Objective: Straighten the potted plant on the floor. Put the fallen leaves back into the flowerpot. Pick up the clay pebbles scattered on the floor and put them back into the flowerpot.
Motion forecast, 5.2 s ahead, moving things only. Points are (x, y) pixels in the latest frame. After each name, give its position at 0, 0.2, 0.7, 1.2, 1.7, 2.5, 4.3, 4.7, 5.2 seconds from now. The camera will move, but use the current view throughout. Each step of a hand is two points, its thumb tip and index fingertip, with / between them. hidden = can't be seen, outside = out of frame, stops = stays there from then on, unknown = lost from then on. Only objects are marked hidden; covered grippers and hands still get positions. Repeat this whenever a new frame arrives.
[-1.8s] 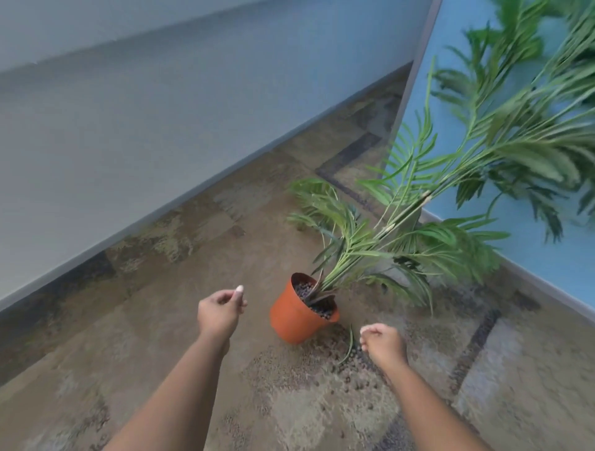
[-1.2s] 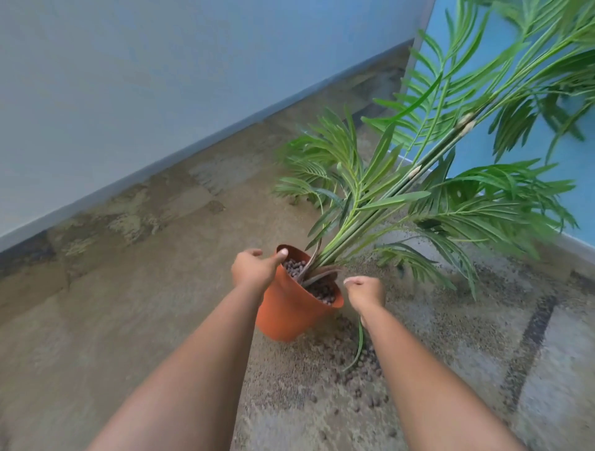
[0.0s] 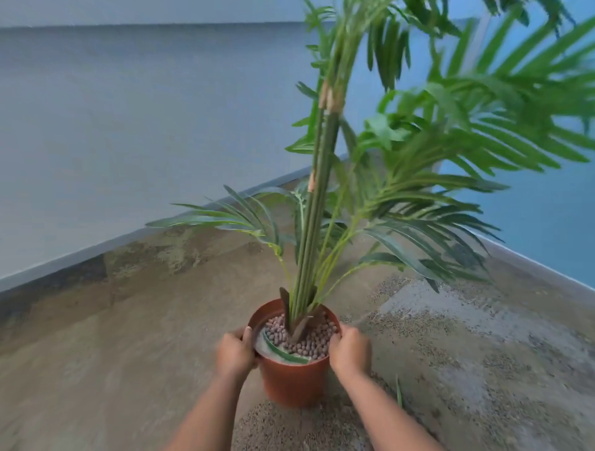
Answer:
palm plant in orange pot: (297, 333) (286, 337) (286, 349) (293, 345) (289, 342) stops
left hand: (246, 331)/(255, 348) (237, 341)/(246, 357) (245, 372)/(256, 378) (249, 363)/(261, 380) (253, 374)/(264, 385) (283, 399)/(307, 410) unknown
right hand: (338, 333)/(338, 324) (327, 331)/(330, 322) (331, 337)/(329, 319) (335, 337)/(336, 318) (330, 325)/(319, 315) (406, 367)/(404, 363) (352, 377)/(343, 365) outside/(432, 443) (457, 437)/(454, 421)

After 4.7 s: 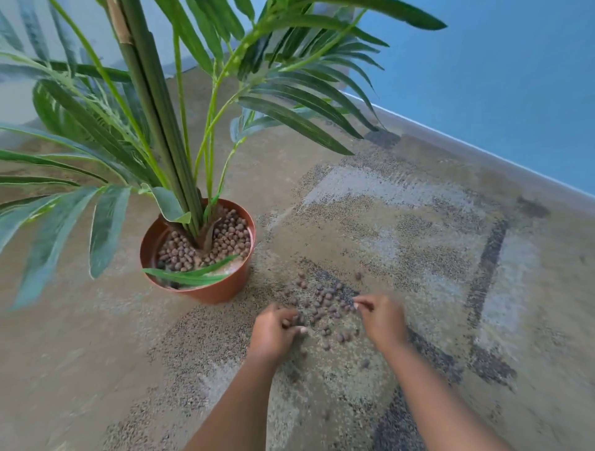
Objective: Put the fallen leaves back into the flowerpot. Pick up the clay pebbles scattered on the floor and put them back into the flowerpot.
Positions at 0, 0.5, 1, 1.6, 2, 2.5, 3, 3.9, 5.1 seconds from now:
left hand: (300, 328)/(298, 311) (284, 299)/(280, 291) (282, 285)/(278, 274) (318, 335)/(308, 323) (316, 322)/(309, 310) (308, 331)/(308, 328) (316, 348)/(314, 338) (320, 339)/(318, 341) (330, 335)/(325, 327)
right hand: (361, 308)/(355, 300) (375, 289)/(373, 278) (350, 278)/(347, 271) (364, 340)/(362, 324) (372, 359)/(370, 345) (366, 361)/(370, 351) (365, 333)/(360, 326) (352, 346)/(354, 338) (352, 329)/(348, 327)

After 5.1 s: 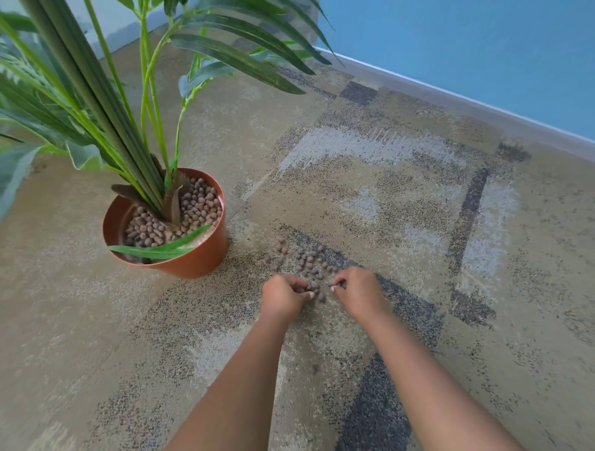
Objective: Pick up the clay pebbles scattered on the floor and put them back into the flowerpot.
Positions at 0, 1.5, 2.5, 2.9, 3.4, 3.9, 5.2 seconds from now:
bunch of brown clay pebbles: (312, 267) (271, 223) (309, 262) stops
left hand: (313, 295)/(308, 289) (216, 216)/(232, 208) (162, 216)/(162, 211) (292, 283)/(286, 277) (313, 295)/(312, 290) (271, 304)/(267, 297) (277, 345)/(279, 338)
right hand: (335, 287)/(331, 286) (260, 221)/(250, 214) (219, 204)/(216, 201) (339, 280)/(333, 273) (334, 289)/(328, 276) (320, 290)/(316, 283) (283, 319)/(282, 317)

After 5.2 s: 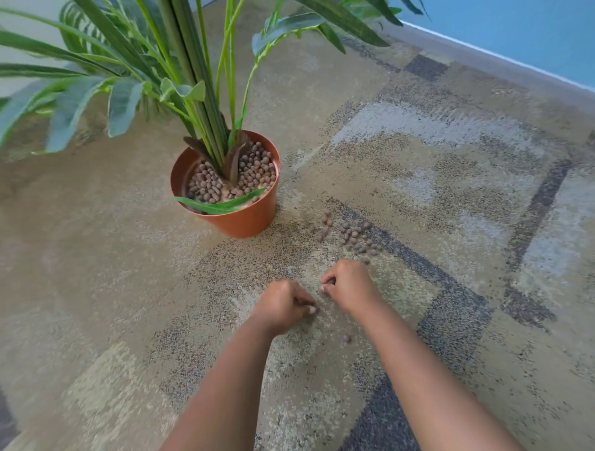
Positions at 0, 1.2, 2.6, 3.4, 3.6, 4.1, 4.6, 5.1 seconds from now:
left hand: (315, 310)/(317, 304) (333, 263)/(333, 249) (265, 175)/(262, 168) (318, 239)/(318, 235) (321, 241)/(322, 226) (325, 237)/(322, 228) (324, 235)/(320, 228) (345, 248)/(342, 237)
right hand: (323, 288)/(321, 286) (381, 304)/(379, 295) (359, 191)/(358, 189) (384, 228)/(383, 228) (384, 232)/(381, 232) (386, 251)/(382, 244) (377, 247)/(376, 242) (361, 254)/(367, 246)

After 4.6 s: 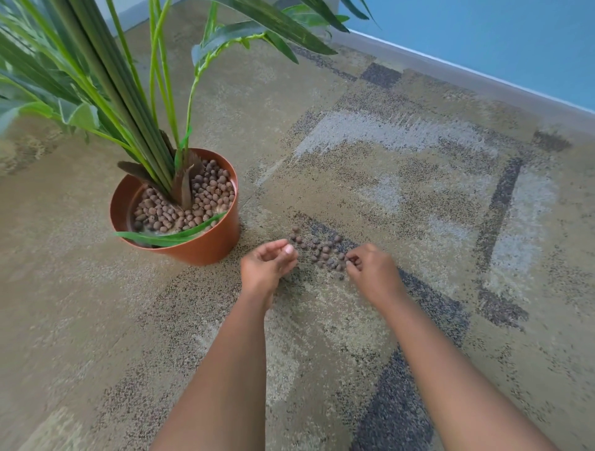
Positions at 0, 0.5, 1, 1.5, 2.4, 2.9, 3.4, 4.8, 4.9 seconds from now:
bunch of brown clay pebbles: (322, 251) (322, 251) (322, 251) (313, 249) (284, 220) (165, 215) (317, 246) stops
left hand: (293, 254)/(289, 247) (317, 265)/(313, 253) (311, 261)/(309, 254) (313, 264)/(311, 253) (274, 216)/(270, 210) (131, 212)/(119, 215) unknown
right hand: (349, 261)/(348, 256) (334, 271)/(339, 261) (326, 263)/(331, 247) (325, 257)/(325, 258) (284, 220)/(283, 208) (185, 212)/(186, 210) (354, 209)/(356, 208) (337, 269)/(330, 270) (344, 257)/(338, 255)

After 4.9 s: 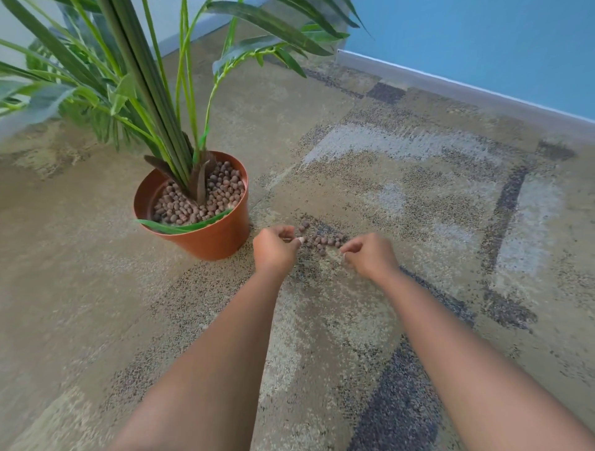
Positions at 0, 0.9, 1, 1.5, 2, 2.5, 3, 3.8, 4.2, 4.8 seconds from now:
bunch of brown clay pebbles: (321, 240) (314, 240) (315, 240) (312, 242) (277, 209) (208, 199) (211, 205) stops
left hand: (300, 239)/(291, 228) (309, 244)/(312, 232) (310, 248)/(309, 236) (310, 247)/(311, 242) (276, 212)/(276, 204) (198, 196)/(203, 192) (292, 228)/(293, 223) (318, 257)/(314, 253) (312, 264)/(318, 256) (294, 268)/(297, 263)
right hand: (348, 254)/(342, 252) (319, 245)/(322, 245) (320, 247)/(321, 244) (316, 250)/(313, 240) (277, 213)/(277, 199) (212, 201)/(206, 191) (342, 230)/(337, 224) (315, 233)/(307, 226) (334, 259)/(324, 253) (327, 267)/(320, 254)

